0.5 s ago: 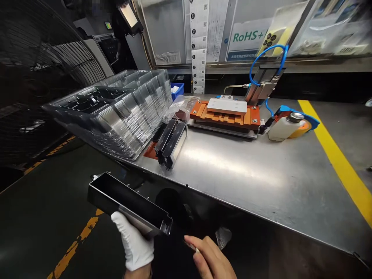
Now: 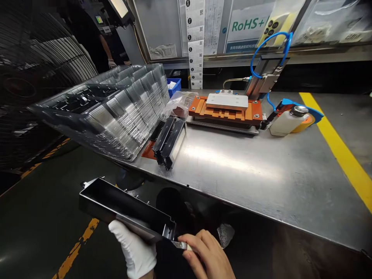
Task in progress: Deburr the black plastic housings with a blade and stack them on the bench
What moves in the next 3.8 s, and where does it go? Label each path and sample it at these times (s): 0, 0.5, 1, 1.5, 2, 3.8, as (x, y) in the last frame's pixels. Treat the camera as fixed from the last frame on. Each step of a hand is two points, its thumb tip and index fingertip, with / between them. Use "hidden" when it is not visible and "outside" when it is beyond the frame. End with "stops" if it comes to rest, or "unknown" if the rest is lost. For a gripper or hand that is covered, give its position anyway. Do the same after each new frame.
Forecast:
black plastic housing with silver panel: (127, 211) (140, 214) (152, 217) (154, 217) hidden hidden
metal utility knife: (186, 246) (194, 220) (188, 253) (187, 247) (201, 220) (186, 230)
right hand: (185, 252)/(178, 241) (196, 225)/(191, 222) (189, 260)/(182, 249) (188, 252)/(183, 247) (203, 220)/(198, 222) (185, 233)/(182, 231)

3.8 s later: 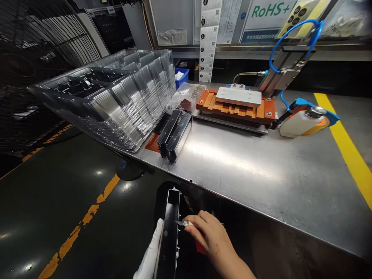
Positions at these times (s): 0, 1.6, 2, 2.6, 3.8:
black plastic housing with silver panel: hidden (167, 232) (167, 232) (173, 240) (134, 204)
metal utility knife: (188, 224) (184, 238) (182, 247) (205, 213) (183, 231)
right hand: (188, 227)/(184, 224) (182, 233)/(183, 240) (181, 248)/(182, 255) (194, 222)/(191, 205) (184, 235)/(177, 217)

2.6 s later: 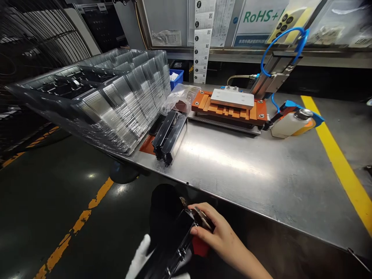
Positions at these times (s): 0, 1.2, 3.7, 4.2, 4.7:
black plastic housing with silver panel: (170, 248) (128, 212) hidden (135, 223) hidden
metal utility knife: (202, 217) (181, 238) (172, 267) (193, 248) (209, 233)
left hand: (146, 229)/(159, 220) (110, 227)/(128, 204) unknown
right hand: (191, 227)/(187, 210) (181, 242)/(173, 223) (170, 269)/(166, 261) unknown

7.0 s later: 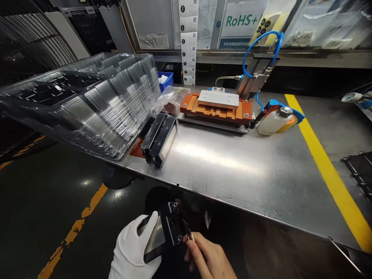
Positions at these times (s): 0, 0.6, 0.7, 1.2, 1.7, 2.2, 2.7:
black plastic housing with silver panel: (154, 237) (155, 241) (157, 240) (153, 236) (142, 235) stops
metal utility knife: (189, 235) (189, 246) (192, 239) (198, 227) (189, 244) (196, 246) (202, 227)
left hand: (148, 241)/(155, 213) (151, 247)/(154, 215) (152, 247)/(155, 215) (147, 242)/(155, 213) (135, 235)/(162, 209) (138, 232)/(164, 210) (144, 232)/(166, 212)
right hand: (189, 241)/(182, 249) (189, 248)/(186, 256) (190, 245)/(185, 251) (196, 235)/(191, 246) (182, 238)/(177, 254) (193, 232)/(179, 240) (196, 230)/(188, 216)

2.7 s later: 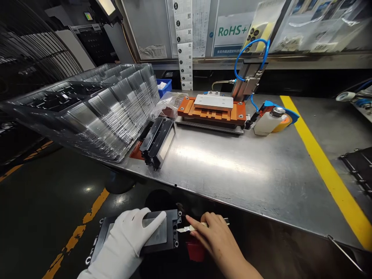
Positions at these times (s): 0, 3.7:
black plastic housing with silver panel: (138, 236) (153, 216)
metal utility knife: (199, 226) (185, 240)
left hand: (142, 231)/(163, 212) (152, 235)/(158, 236)
right hand: (193, 229)/(186, 216) (186, 234)/(178, 243)

